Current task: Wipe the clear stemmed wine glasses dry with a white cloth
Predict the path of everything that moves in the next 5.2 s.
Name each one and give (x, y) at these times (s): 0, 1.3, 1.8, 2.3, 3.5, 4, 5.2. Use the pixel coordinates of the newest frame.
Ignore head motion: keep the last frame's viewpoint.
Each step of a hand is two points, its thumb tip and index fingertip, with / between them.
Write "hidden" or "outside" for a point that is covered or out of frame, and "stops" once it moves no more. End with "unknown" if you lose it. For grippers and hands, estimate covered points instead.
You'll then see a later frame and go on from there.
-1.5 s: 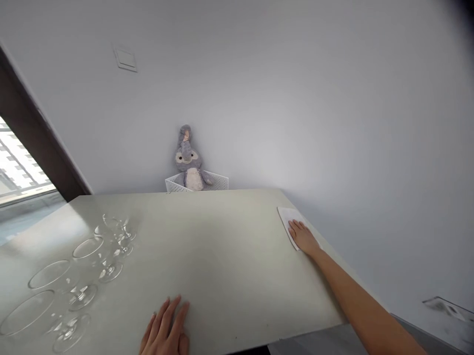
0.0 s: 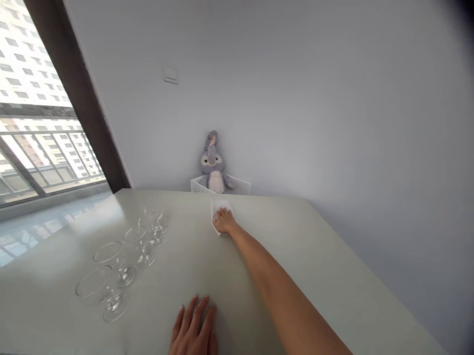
white cloth: (221, 212) (220, 250) (220, 248) (245, 234) (245, 248) (245, 244) (242, 251)
clear stemmed wine glass: (103, 293) (103, 293) (104, 288) (214, 226) (236, 228) stops
left hand: (203, 325)/(214, 308) (91, 316)/(76, 314) (81, 303)/(104, 285) (206, 221)/(215, 218) (242, 233)/(241, 219) (243, 233)/(244, 221) (239, 237)/(244, 224)
right hand: (213, 220)/(218, 211) (218, 265)/(213, 251) (218, 265)/(213, 251) (242, 235)/(239, 235) (251, 231)/(243, 230) (248, 233)/(240, 235) (250, 236)/(241, 236)

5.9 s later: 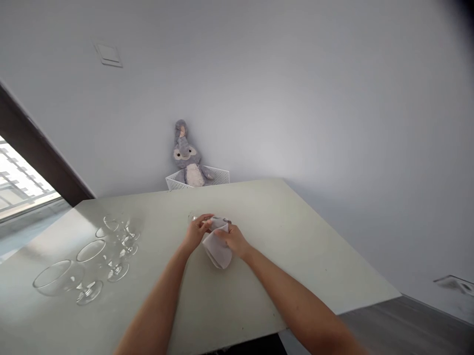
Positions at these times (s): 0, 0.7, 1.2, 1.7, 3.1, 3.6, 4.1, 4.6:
white cloth: (218, 246) (223, 240) (229, 235) (229, 218) (222, 231) (226, 225) (215, 254) (223, 238)
clear stemmed wine glass: (210, 224) (212, 223) (220, 218) (219, 220) (229, 216) (218, 218) (210, 222) (208, 220)
left hand: (212, 221)/(215, 218) (215, 224)/(219, 216) (211, 224)/(216, 213) (209, 226)/(209, 218) (223, 230)/(226, 223) (222, 223)/(212, 209) (210, 225)/(215, 216) (214, 221)/(208, 212)
right hand: (217, 230)/(214, 228) (223, 223)/(219, 228) (224, 228)/(223, 225) (236, 221)/(227, 217) (222, 222)/(220, 221) (225, 226)/(225, 226) (210, 239)/(208, 241) (223, 234)/(222, 230)

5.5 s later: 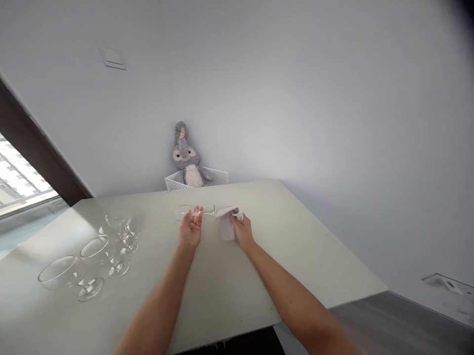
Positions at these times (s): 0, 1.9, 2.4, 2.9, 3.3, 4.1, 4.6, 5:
white cloth: hidden (216, 257) (216, 257) (216, 257) (212, 251) (214, 240) (237, 221) (223, 243)
clear stemmed wine glass: (194, 212) (248, 191) (251, 191) stops
clear stemmed wine glass: (71, 278) (71, 278) (71, 278) (71, 278) (71, 278) (64, 287) (189, 225) (208, 221)

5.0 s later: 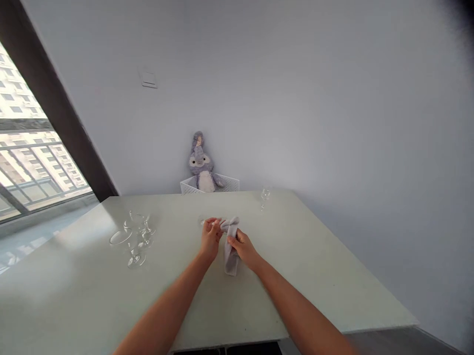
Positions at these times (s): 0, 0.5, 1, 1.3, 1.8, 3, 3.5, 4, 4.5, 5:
white cloth: (231, 248) (229, 252) (229, 255) (230, 254) (231, 254) (238, 245) (254, 214) (243, 233) (234, 226) (232, 235)
clear stemmed wine glass: (218, 224) (224, 228) (221, 230) (221, 230) (222, 231) (229, 235) (222, 223) (236, 236) (233, 222) (222, 225)
left hand: (218, 221)/(216, 221) (226, 230)/(227, 221) (223, 230)/(228, 222) (225, 232)/(230, 223) (227, 236)/(229, 222) (226, 239)/(227, 231) (217, 231)/(216, 227) (231, 242)/(233, 233) (229, 238)/(229, 222) (226, 228)/(219, 217)
right hand: (227, 237)/(224, 231) (232, 235)/(227, 233) (231, 237)/(225, 238) (235, 232)/(230, 237) (238, 230)/(232, 237) (239, 247)/(234, 243) (251, 225)/(248, 223) (246, 223)/(239, 227) (235, 231)/(229, 227) (228, 239)/(230, 241)

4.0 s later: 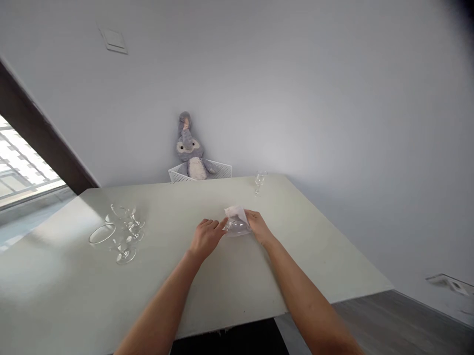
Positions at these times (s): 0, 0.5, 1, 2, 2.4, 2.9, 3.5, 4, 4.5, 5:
white cloth: (237, 221) (229, 214) (226, 224) (224, 221) (229, 227) (233, 223) (242, 221) (236, 219) (225, 233) (230, 225)
clear stemmed wine glass: (230, 224) (228, 210) (217, 214) (206, 216) (217, 217) (218, 217) (214, 213) (215, 216) (214, 218) (221, 222)
left hand: (226, 231)/(228, 221) (224, 227)/(223, 211) (220, 217)/(212, 206) (212, 215)/(205, 210) (223, 224)/(213, 209) (227, 225)/(215, 209) (203, 221)/(208, 218) (206, 222)/(212, 214) (206, 223)/(213, 214) (213, 224)/(220, 215)
right hand: (241, 211)/(234, 215) (230, 220)/(223, 216) (223, 228)/(225, 230) (225, 231)/(222, 218) (227, 229)/(225, 218) (226, 223)/(223, 220) (240, 217)/(243, 216) (236, 220)/(241, 213) (230, 235)/(224, 221) (231, 234)/(230, 235)

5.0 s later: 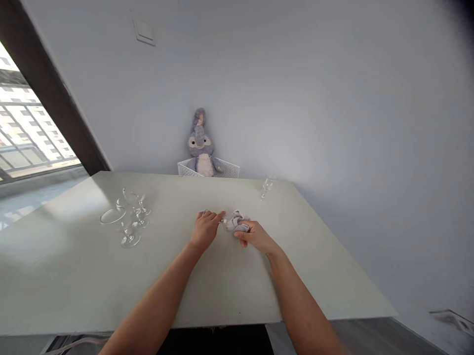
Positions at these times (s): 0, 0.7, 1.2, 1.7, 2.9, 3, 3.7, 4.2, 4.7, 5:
white cloth: (237, 224) (226, 248) (226, 248) (226, 248) (230, 233) (230, 233) (245, 231) (232, 238) (227, 235) (223, 235)
clear stemmed wine glass: (227, 220) (226, 213) (262, 196) (271, 195) stops
clear stemmed wine glass: (121, 227) (121, 227) (121, 227) (121, 227) (121, 227) (121, 227) (194, 205) (220, 210) (223, 214) (218, 215)
left hand: (218, 221)/(226, 213) (219, 221)/(222, 207) (228, 227)/(226, 209) (227, 228)/(227, 213) (106, 240)/(123, 234) (102, 237)/(123, 228) (187, 203)/(189, 204) (218, 209)/(219, 203) (228, 219)/(228, 208) (222, 214)/(223, 207)
right hand: (236, 233)/(235, 234) (229, 227)/(228, 219) (256, 200)/(258, 199) (270, 199)/(271, 197) (231, 213)/(229, 217) (232, 213)/(228, 216) (251, 209)/(251, 208) (228, 225)/(224, 211) (228, 229)/(226, 224) (225, 235)/(221, 229)

